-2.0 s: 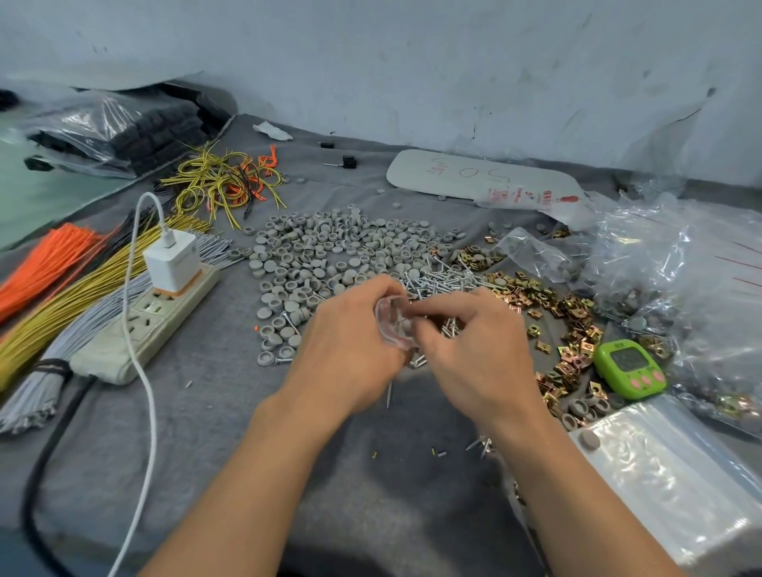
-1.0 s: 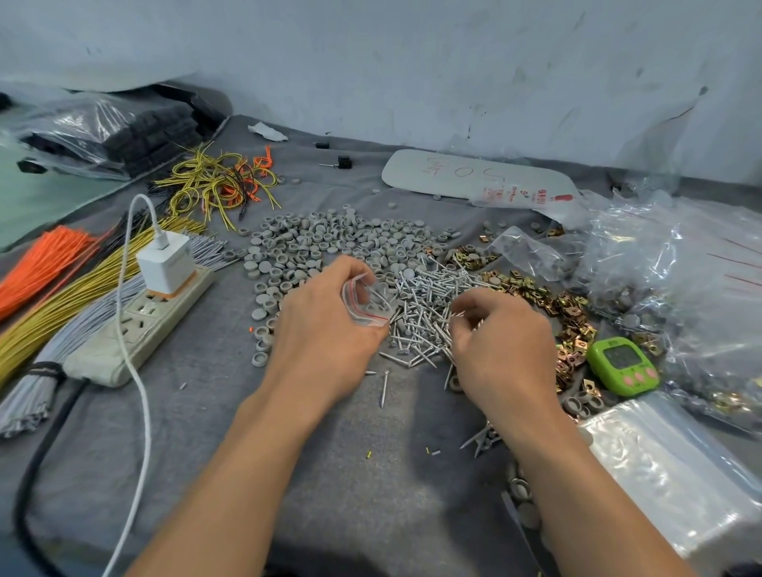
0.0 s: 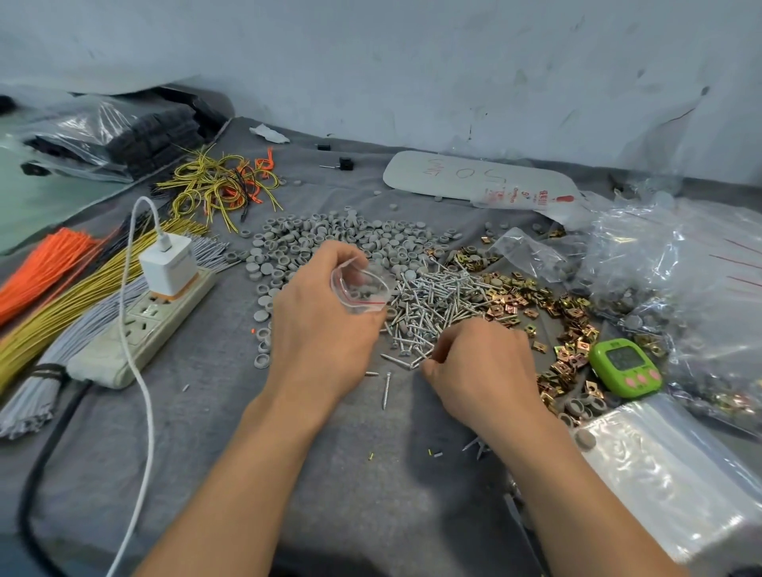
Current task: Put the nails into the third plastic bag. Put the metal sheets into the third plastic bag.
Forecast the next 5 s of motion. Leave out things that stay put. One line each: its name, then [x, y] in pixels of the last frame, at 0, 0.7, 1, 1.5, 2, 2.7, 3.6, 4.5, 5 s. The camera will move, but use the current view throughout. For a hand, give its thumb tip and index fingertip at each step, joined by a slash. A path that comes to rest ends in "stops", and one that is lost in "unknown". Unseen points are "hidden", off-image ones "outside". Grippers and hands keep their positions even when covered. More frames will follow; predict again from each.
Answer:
small clear zip bag: [360, 289] [393, 325] [350, 290] [403, 335] [437, 343] [433, 349] [406, 299] [453, 349] [447, 333]
small brass metal sheet: hidden hidden hidden hidden [524, 387] [496, 346] hidden hidden hidden
left hand: [381, 303]/[367, 269] [412, 345]/[414, 307] [386, 287]/[361, 257] [391, 345]/[404, 300] [447, 379]/[456, 301] [443, 377]/[451, 315] [439, 326]/[423, 286] [468, 374]/[455, 330] [471, 360]/[451, 332]
right hand: [421, 351]/[436, 365] [400, 335]/[383, 322] [494, 296]/[479, 286] [526, 398]/[509, 382] [548, 382]/[527, 385] [497, 346]/[499, 356] [532, 340]/[520, 337] [494, 319]/[487, 332] [500, 311]/[490, 311]

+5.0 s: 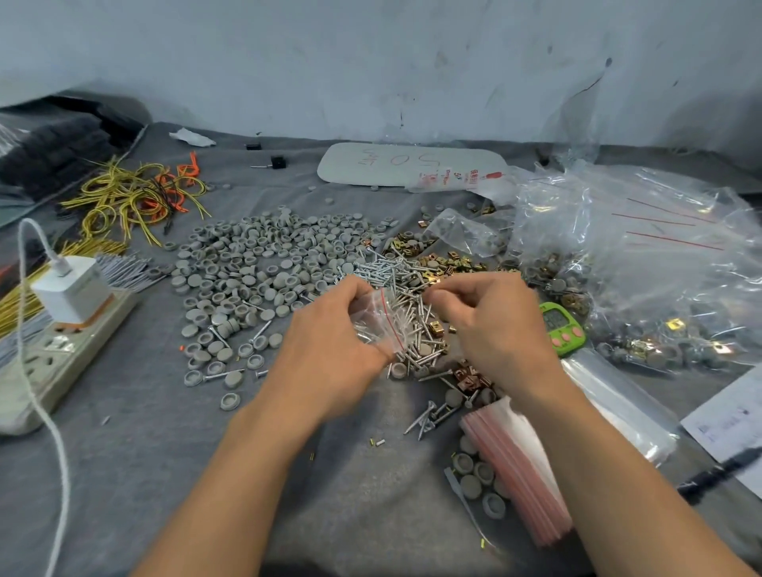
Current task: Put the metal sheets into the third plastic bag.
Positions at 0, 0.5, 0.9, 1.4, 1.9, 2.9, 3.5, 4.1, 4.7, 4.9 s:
small clear zip bag: [376, 321] [375, 322] [382, 325] [372, 320] [367, 317] [367, 311] [377, 320] [398, 358] [399, 356] [392, 356]
small brass metal sheet: hidden hidden [428, 300] [395, 305] hidden hidden hidden hidden hidden hidden
small brass metal sheet: hidden hidden hidden hidden hidden hidden [416, 311] [412, 306] [405, 298] [401, 299]
left hand: [403, 344]/[379, 319] [399, 344]/[377, 319] [403, 347]/[380, 320] [394, 344]/[372, 317] [388, 331]/[366, 313] [384, 330]/[362, 311] [396, 333]/[371, 314] [419, 314]/[428, 286] [418, 301]/[406, 285] [409, 305]/[401, 292]
right hand: [427, 292]/[419, 293] [447, 325]/[445, 317] [430, 291]/[423, 301] [399, 300]/[393, 308] [387, 305]/[379, 299] [448, 323]/[456, 323] [426, 306]/[405, 319] [425, 305]/[413, 334] [417, 291]/[401, 324] [409, 296]/[392, 316]

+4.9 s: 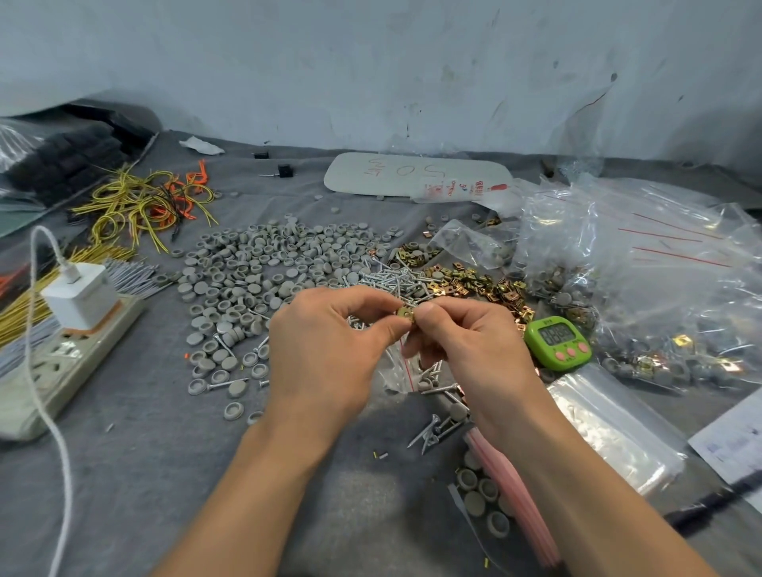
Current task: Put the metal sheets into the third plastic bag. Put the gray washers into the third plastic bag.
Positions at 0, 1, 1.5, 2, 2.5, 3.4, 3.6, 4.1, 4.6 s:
small clear zip bag: [396, 369] [390, 365] [397, 339] [324, 288] [366, 303] [381, 315] [313, 277] [204, 266] [321, 303]
left hand: [414, 317]/[406, 305] [432, 381]/[409, 280] [421, 372]/[399, 294] [369, 293]/[329, 236] [385, 331]/[361, 265] [389, 334]/[400, 274] [344, 283]/[315, 246] [232, 279]/[192, 222] [323, 325]/[313, 256]
right hand: [414, 308]/[397, 329] [422, 321]/[415, 325] [414, 327]/[407, 339] [475, 321]/[462, 318] [460, 350]/[460, 369] [388, 305]/[366, 308] [399, 293]/[387, 280] [311, 372]/[276, 338] [348, 370]/[345, 372]

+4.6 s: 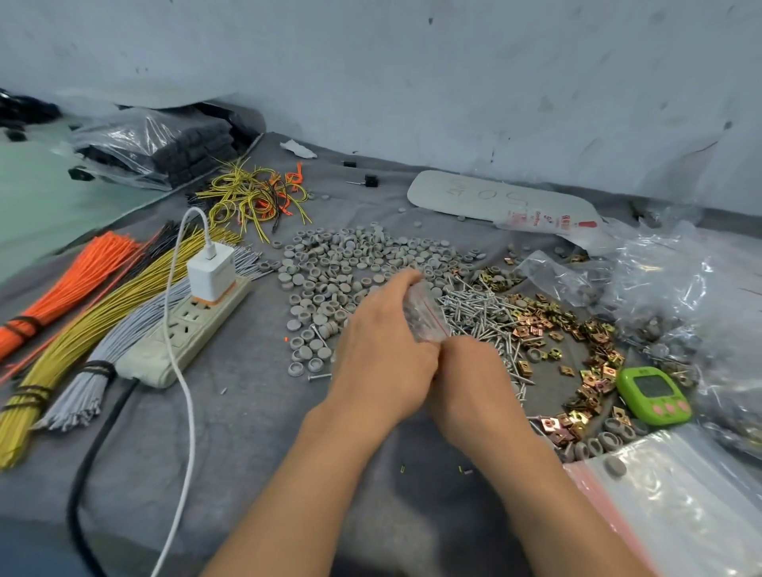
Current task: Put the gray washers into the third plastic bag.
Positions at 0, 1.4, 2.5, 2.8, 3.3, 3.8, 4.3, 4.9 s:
small clear zip bag: [425, 313] [376, 293] [387, 338] [380, 329] [349, 296] [379, 323] [377, 315] [336, 289]
gray round washer: hidden hidden [424, 340] [408, 326] hidden hidden hidden hidden
gray round washer: [357, 411] [357, 411] hidden hidden [342, 400] [421, 312] hidden hidden
left hand: [424, 334]/[424, 268] [399, 329]/[394, 293] [404, 360]/[396, 310] [406, 351]/[393, 307] [369, 326]/[363, 287] [398, 347]/[391, 301] [411, 340]/[388, 303] [376, 308]/[355, 283]
right hand: [435, 381]/[436, 383] [453, 334]/[440, 320] [416, 346]/[425, 337] [405, 324]/[403, 319] [352, 401]/[330, 387] [416, 316]/[419, 302] [440, 296]/[443, 295] [344, 383]/[347, 374]

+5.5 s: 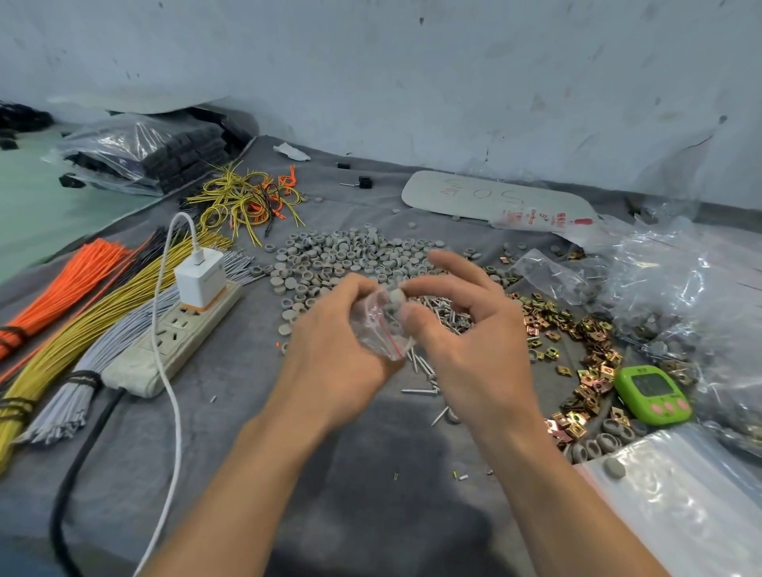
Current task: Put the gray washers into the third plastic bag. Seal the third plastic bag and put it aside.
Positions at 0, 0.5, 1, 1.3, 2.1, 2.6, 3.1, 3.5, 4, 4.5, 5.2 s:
small clear zip bag: [380, 325] [359, 300] [362, 304] [399, 326] [365, 304] [410, 337] [402, 319] [420, 345] [422, 349] [425, 353] [429, 358]
gray round washer: [454, 415] [454, 415] [462, 353] [467, 310] hidden hidden hidden hidden hidden hidden hidden
left hand: [414, 344]/[389, 303] [397, 322]/[370, 293] [394, 328]/[366, 298] [429, 351]/[404, 312] [400, 330]/[378, 302] [442, 371]/[424, 314] [432, 371]/[411, 261] [399, 310]/[402, 313] [391, 293]/[389, 291] [391, 299]/[387, 307] [431, 317]/[439, 318]
right hand: [397, 310]/[396, 291] [464, 384]/[461, 385] [451, 378]/[455, 389] [461, 321]/[458, 289] [475, 397]/[474, 398] [410, 332]/[408, 324] [426, 342]/[421, 327] [465, 313]/[479, 269] [457, 315]/[466, 291] [462, 312]/[465, 320] [445, 312]/[442, 324]

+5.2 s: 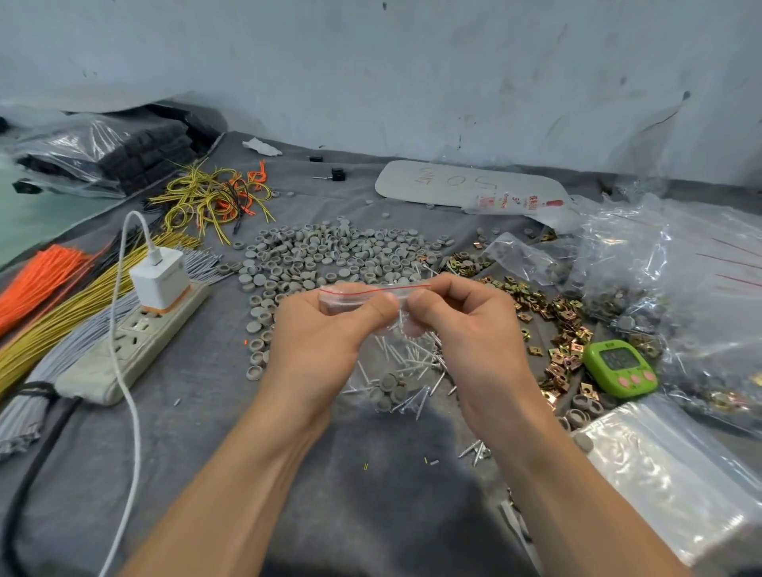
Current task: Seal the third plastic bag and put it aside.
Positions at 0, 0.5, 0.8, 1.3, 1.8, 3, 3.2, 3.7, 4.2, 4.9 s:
small clear zip bag: [392, 345] [396, 344] [388, 346] [386, 346] [389, 348] [387, 346] [385, 336] [513, 311] [749, 348] [752, 354]
left hand: [393, 304]/[399, 304] [393, 301]/[390, 297] [388, 305]/[384, 308] [380, 301]/[385, 308] [389, 301]/[389, 308] [347, 272]/[371, 302] [358, 265]/[364, 280] [540, 317]/[510, 291] [727, 348]/[725, 318] outside/[759, 419]
right hand: [407, 298]/[403, 310] [407, 298]/[407, 308] [402, 300]/[399, 307] [393, 302]/[393, 308] [402, 307]/[403, 309] [429, 304]/[423, 314] [430, 295]/[425, 313] [534, 310]/[549, 300] outside outside/[725, 379]

